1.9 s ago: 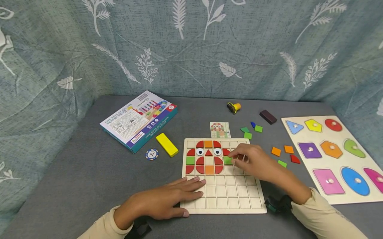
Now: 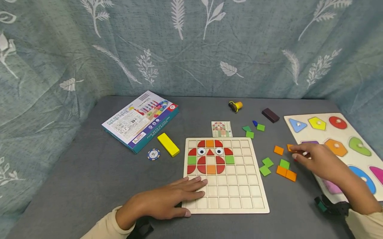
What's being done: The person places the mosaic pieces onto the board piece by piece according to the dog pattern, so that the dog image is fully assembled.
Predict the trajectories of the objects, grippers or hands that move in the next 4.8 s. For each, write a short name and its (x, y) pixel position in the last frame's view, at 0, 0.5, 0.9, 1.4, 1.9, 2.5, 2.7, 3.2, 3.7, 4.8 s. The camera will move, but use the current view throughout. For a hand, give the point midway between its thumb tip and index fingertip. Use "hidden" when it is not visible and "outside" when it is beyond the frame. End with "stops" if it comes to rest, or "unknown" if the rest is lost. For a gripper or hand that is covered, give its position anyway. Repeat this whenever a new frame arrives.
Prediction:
red quarter-circle tile: hidden hidden (290, 160) (289, 160) (291, 159) (290, 150) (286, 150) (274, 152) (263, 153) (235, 163)
right hand: (280, 152) (278, 156) (278, 156) (276, 158) (277, 161) (273, 149) (270, 151) (261, 152) (250, 152) (224, 161)

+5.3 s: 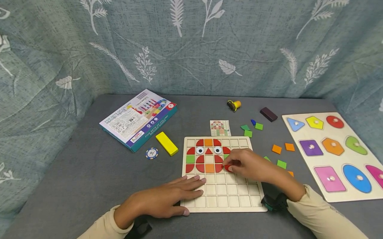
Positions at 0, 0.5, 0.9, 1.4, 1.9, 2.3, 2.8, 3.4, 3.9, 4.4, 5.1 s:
light green square tile: (267, 159) (267, 159) (267, 159) (267, 159) (267, 159) (267, 159) (267, 159) (267, 161) (269, 161) (263, 156) (238, 157)
right hand: (218, 165) (219, 165) (218, 167) (222, 162) (234, 158) (248, 156) (254, 157) (255, 159) (257, 159) (253, 153) (230, 154)

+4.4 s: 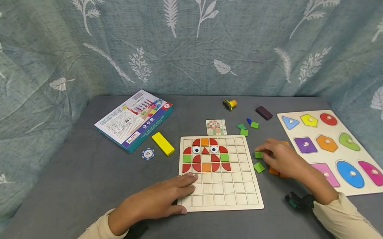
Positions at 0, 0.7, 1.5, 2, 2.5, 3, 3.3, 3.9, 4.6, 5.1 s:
light green square tile: (259, 155) (234, 156) (215, 169) (206, 174) (207, 177) stops
right hand: (249, 152) (226, 153) (206, 166) (197, 170) (198, 172) (199, 172) (205, 168) (219, 164) (253, 159) (269, 162)

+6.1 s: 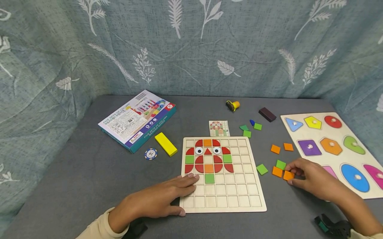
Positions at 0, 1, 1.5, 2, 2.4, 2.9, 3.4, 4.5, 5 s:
orange square tile: (288, 176) (271, 171) (263, 171) (255, 168) (246, 169) (230, 176) (222, 179) stops
right hand: (275, 175) (260, 169) (252, 169) (243, 165) (235, 166) (220, 170) (211, 175) (211, 175) (228, 167)

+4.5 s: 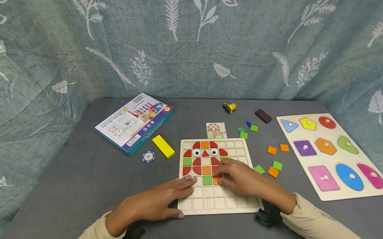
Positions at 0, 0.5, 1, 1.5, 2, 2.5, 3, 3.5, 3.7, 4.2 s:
orange square tile: (274, 172) (274, 172) (274, 172) (274, 172) (272, 171) (273, 173) (272, 175) (265, 169) (260, 169) (251, 171)
light green square tile: (278, 165) (278, 165) (276, 163) (275, 161) (274, 159) stops
right hand: (208, 177) (225, 168) (248, 166) (263, 165) (260, 168) (258, 169) (259, 171) (253, 165) (249, 165) (240, 167)

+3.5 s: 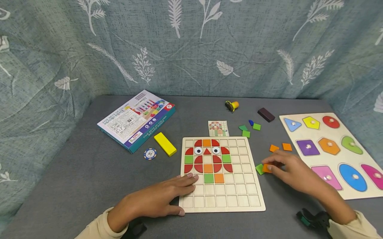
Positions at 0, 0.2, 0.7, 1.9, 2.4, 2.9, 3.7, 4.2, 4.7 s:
orange square tile: (267, 169) (262, 168) (253, 170) (230, 176) stops
right hand: (255, 164) (250, 164) (242, 166) (219, 171) (219, 174) (219, 173) (229, 151) (232, 133) (232, 128)

